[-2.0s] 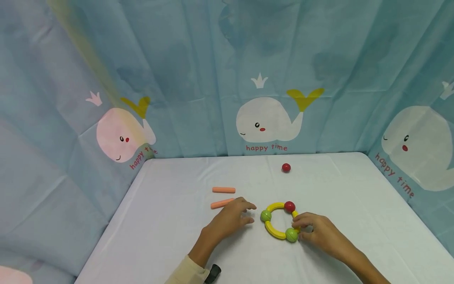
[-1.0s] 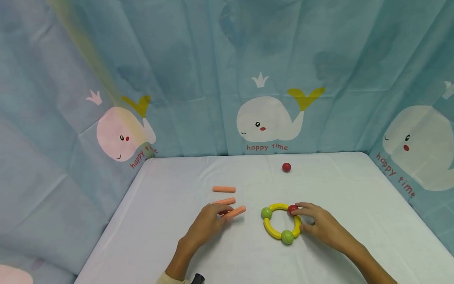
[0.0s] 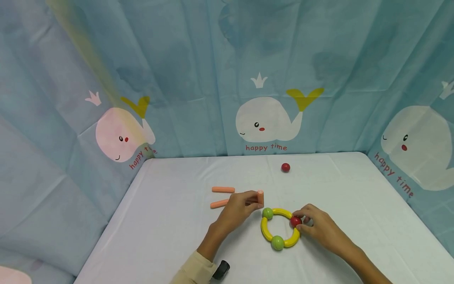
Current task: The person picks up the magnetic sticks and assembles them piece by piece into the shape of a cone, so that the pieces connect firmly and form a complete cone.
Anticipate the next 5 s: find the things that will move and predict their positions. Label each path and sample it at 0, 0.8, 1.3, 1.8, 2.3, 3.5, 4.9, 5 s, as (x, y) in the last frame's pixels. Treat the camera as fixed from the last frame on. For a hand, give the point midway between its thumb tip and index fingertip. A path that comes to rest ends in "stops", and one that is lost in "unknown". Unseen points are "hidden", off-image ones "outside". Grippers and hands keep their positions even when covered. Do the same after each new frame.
yellow magnetic ring with green and red balls: (280, 228) (280, 228) (280, 227) (280, 225) (280, 225) (281, 220) stops
orange magnetic stick: (260, 200) (270, 200) (271, 200) (275, 196) (276, 197) (290, 193) (295, 202) (295, 202)
orange magnetic stick: (221, 204) (221, 204) (221, 204) (221, 204) hidden (228, 202) (263, 195) (265, 195)
left hand: (260, 205) (269, 206) (268, 206) (262, 204) (237, 204) (223, 204) (262, 196) (263, 197)
right hand: (291, 225) (291, 222) (291, 223) (291, 222) (285, 215) (292, 227) (283, 237) (283, 237)

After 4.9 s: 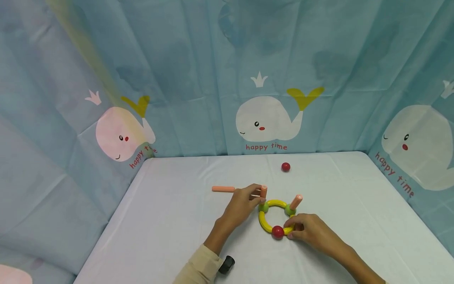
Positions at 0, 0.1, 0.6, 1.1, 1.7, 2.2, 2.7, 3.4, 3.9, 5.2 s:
orange magnetic stick: (296, 202) (296, 202) (296, 202) (296, 202) (296, 202) (296, 202) (295, 203) (296, 206) (296, 209) (290, 212)
orange magnetic stick: (263, 194) (265, 194) (266, 196) (266, 196) (266, 196) (266, 196) (266, 196) (268, 193) (272, 193) (281, 187)
orange magnetic stick: (223, 189) (223, 189) (223, 189) (223, 189) (223, 189) (222, 191) (223, 194) (234, 189) (242, 191) (249, 196)
left hand: (262, 196) (263, 197) (265, 199) (264, 199) (243, 193) (221, 193) (220, 197) (233, 190) (242, 193) (249, 195)
right hand: (283, 237) (283, 237) (282, 237) (282, 235) (284, 231) (294, 219) (288, 215) (290, 217) (292, 220) (290, 222)

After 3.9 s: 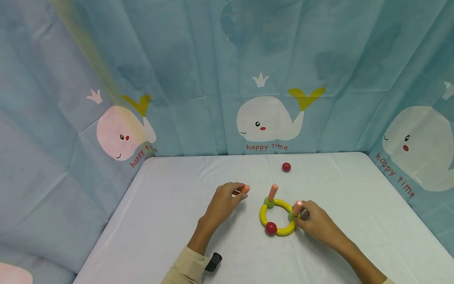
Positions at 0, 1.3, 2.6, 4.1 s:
orange magnetic stick: (297, 209) (290, 212) (281, 218) (281, 218)
orange magnetic stick: (272, 192) (282, 187) (284, 194) (284, 194)
orange magnetic stick: (243, 191) (250, 196) (264, 199) (262, 202)
left hand: (243, 193) (249, 195) (263, 202) (258, 214)
right hand: (293, 221) (291, 222) (284, 227) (294, 189)

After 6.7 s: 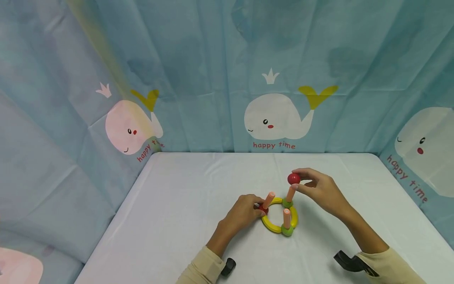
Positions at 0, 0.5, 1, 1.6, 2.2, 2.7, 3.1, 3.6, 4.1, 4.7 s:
red magnetic ball: (294, 179) (291, 184) (287, 186) (282, 190) stops
left hand: (262, 212) (262, 213) (267, 209) (267, 210) (267, 211) (267, 212) (267, 212) (267, 212) (267, 213) (243, 182)
right hand: (289, 181) (287, 186) (283, 189) (278, 194) (280, 194) (281, 199) (280, 216) (281, 214) (281, 212) (307, 185)

